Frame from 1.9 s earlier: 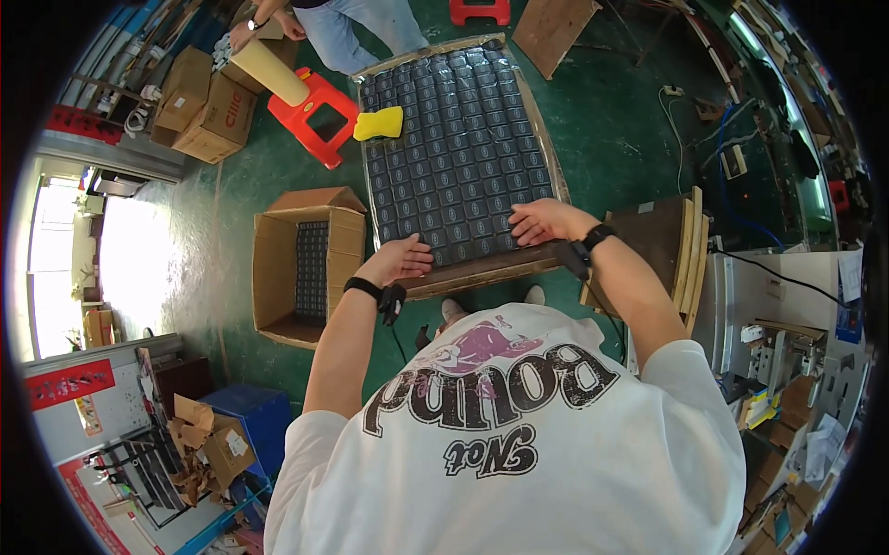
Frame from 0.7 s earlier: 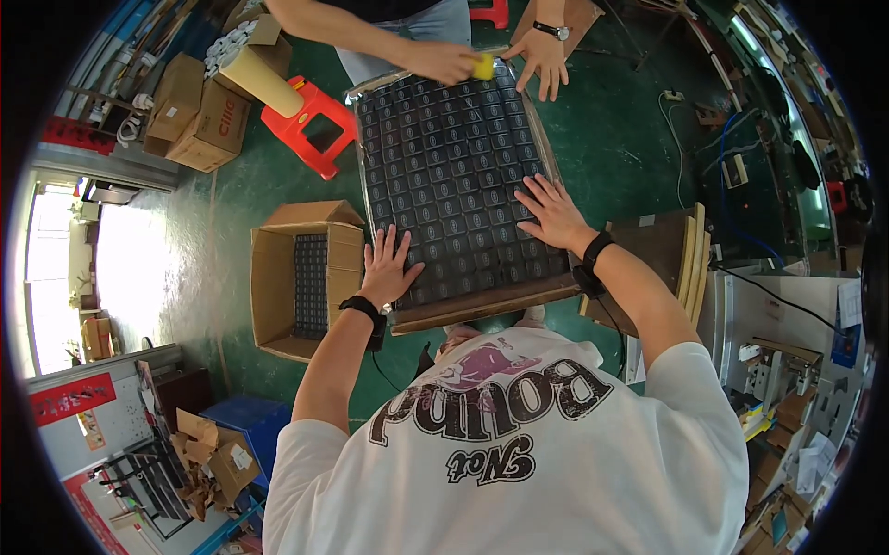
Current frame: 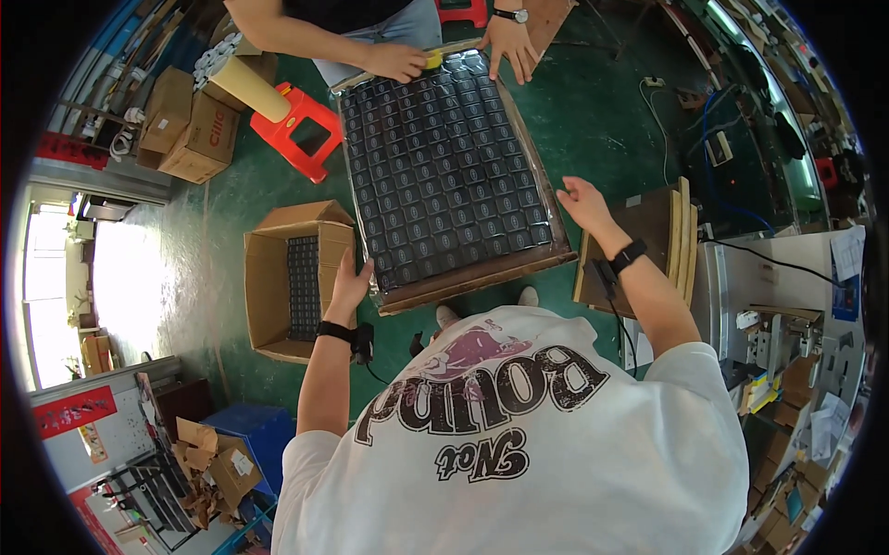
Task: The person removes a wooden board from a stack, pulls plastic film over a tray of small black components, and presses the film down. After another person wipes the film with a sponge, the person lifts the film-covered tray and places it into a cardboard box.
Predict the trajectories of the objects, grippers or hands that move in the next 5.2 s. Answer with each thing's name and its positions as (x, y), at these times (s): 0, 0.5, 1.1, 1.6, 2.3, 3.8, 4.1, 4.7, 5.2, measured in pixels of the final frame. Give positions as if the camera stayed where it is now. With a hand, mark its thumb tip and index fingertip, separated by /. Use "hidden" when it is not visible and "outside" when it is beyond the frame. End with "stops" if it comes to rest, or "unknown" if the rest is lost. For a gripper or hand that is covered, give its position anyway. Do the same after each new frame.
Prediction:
left hand: (372, 264)/(350, 249) (370, 277)/(370, 282) (375, 285)/(369, 278) (374, 281)/(374, 274) (372, 286)/(370, 277) (373, 288)/(372, 280) (375, 287)/(373, 280) (376, 288)/(377, 284) (377, 288)/(380, 287)
right hand: (556, 194)/(563, 179) (552, 238)/(562, 225) (545, 240)/(553, 228) (546, 233)/(553, 229) (552, 226)/(558, 220) (544, 236)/(561, 228) stops

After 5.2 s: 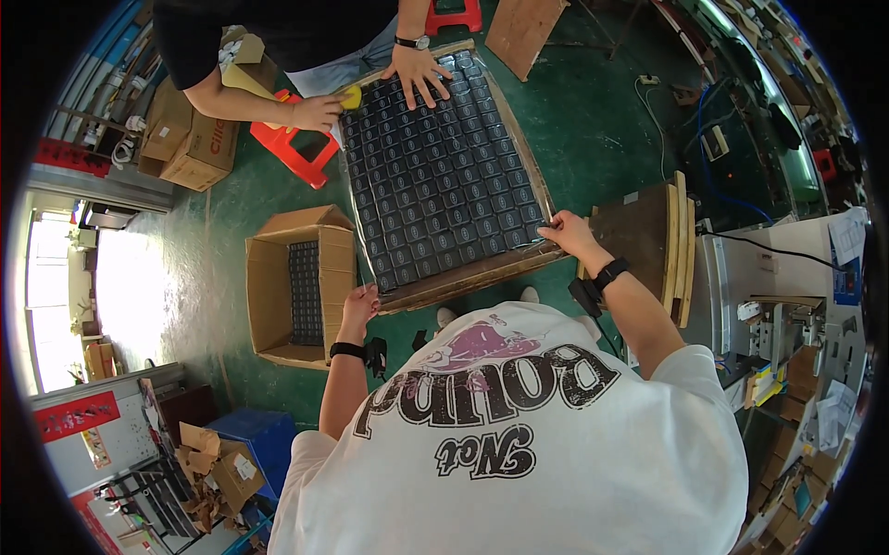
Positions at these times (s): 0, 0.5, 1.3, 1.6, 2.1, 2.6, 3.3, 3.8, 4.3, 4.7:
film-covered sheet of black components: (438, 169) (437, 169) (437, 168) (437, 167) (437, 166) (436, 164) (440, 160) (426, 160) (361, 178) (268, 241)
left hand: (375, 287)/(378, 286) (377, 289)/(380, 291) (377, 291)/(378, 290) (377, 291)/(377, 288) (371, 286)/(371, 280) (369, 285)/(369, 278) (373, 274)/(373, 268) (357, 275)/(358, 267) (273, 303)/(279, 290) (211, 334)/(217, 327)
right hand: (540, 231)/(555, 223) (540, 232)/(555, 224) (550, 235)/(558, 231) (551, 236)/(559, 234) (553, 231)/(559, 231) (556, 228)/(560, 230) (562, 219)/(567, 223) (553, 211)/(556, 214) (472, 241)/(475, 240) (313, 311)/(318, 309)

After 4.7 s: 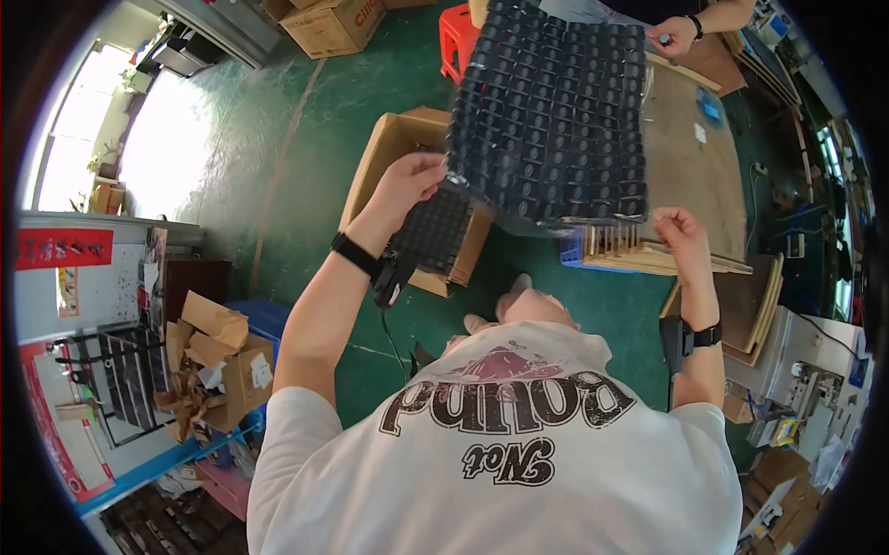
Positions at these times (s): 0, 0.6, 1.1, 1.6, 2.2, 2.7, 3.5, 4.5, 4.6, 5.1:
film-covered sheet of black components: (553, 118) (431, 147) (419, 183) (428, 199) (433, 204) (447, 190) stops
wooden board with edge rails: (674, 166) (674, 166) (674, 166) (674, 166) (674, 166) (674, 166) (684, 167) (795, 222) (811, 243) (788, 259)
left hand: (444, 167)/(446, 164) (353, 196)/(355, 196) (363, 215)/(364, 214) (375, 225)/(376, 222) (365, 243)/(365, 240) (354, 215)/(352, 214) (621, 252)/(633, 238) (739, 203)/(739, 193) (736, 195)/(734, 186) (734, 201)/(731, 190)
right hand: (656, 215)/(656, 216) (475, 231)/(480, 233) (445, 247)/(450, 251) (446, 250)/(450, 254) (442, 277)/(446, 280) (469, 326)/(471, 331) (614, 364)/(613, 366) (810, 301)/(807, 295) (821, 314)/(820, 311) (798, 297)/(802, 296)

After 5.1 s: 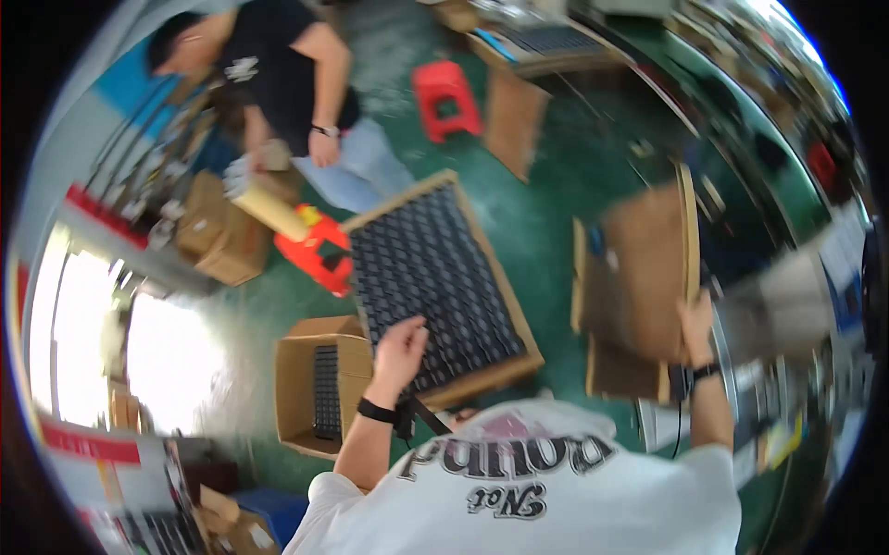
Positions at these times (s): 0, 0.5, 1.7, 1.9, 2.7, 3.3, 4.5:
wooden board with edge rails: (639, 271) (622, 342) (607, 348) stops
clear plastic film: hidden hidden hidden hidden (320, 180) (340, 220) (427, 308)
left hand: (421, 332)/(418, 319) (374, 370)/(369, 362) (256, 308)/(255, 300) (237, 275)/(229, 262) (260, 231)/(254, 217) (271, 268)/(270, 262) (391, 413)/(392, 411)
right hand: (682, 303)/(695, 291) (648, 345)/(657, 341) (538, 242)/(541, 230) (495, 209)/(495, 189) (425, 128)/(413, 116) (436, 166)/(442, 161) (529, 360)/(532, 356)

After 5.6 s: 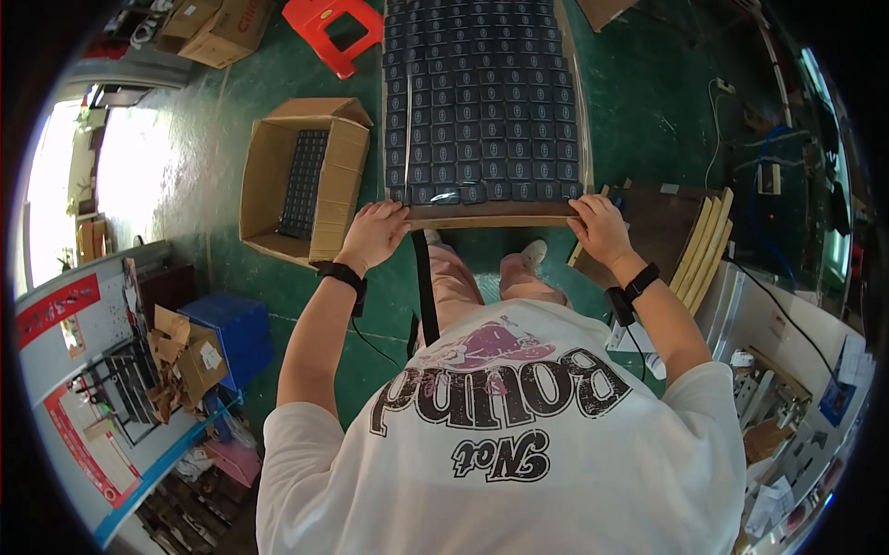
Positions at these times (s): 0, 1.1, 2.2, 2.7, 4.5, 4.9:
left hand: (404, 227)/(404, 209) (402, 219)/(402, 203) (444, 166)/(454, 181) (386, 186)/(381, 186) (409, 226)/(401, 201) (409, 226)/(401, 201)

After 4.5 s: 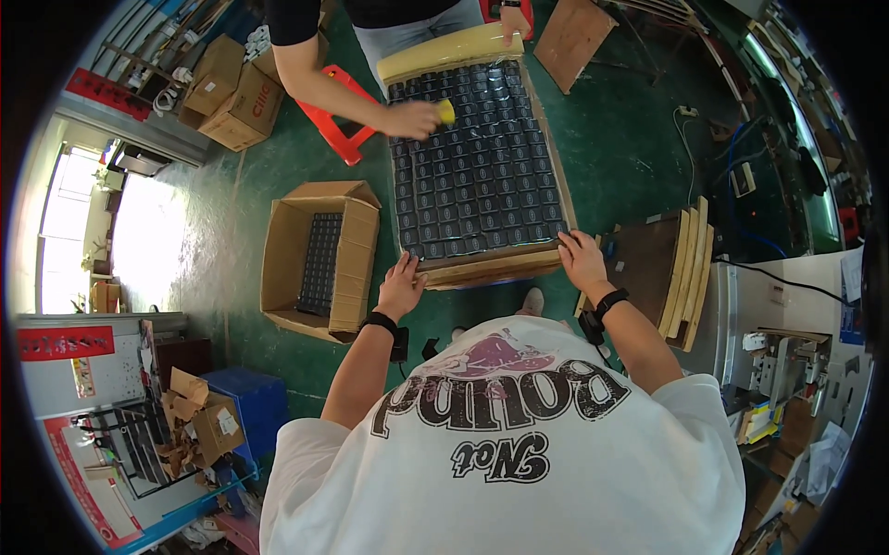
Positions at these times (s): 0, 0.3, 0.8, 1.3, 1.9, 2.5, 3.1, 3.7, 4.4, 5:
left hand: (423, 279)/(415, 259) (423, 280)/(415, 259) (424, 280)/(413, 261) (424, 281)/(414, 261) (422, 281)/(414, 270) (432, 258)/(423, 237) (446, 264)/(436, 239) (449, 226)/(445, 223) (403, 240)/(407, 255) (416, 247)/(402, 258)
right hand: (563, 248)/(564, 235) (564, 248)/(564, 235) (564, 249)/(564, 236) (564, 248)/(564, 235) (565, 247)/(564, 233) (564, 249)/(563, 236) (522, 220)/(522, 232) (554, 212)/(564, 226) (559, 212)/(571, 228) (549, 219)/(570, 232)

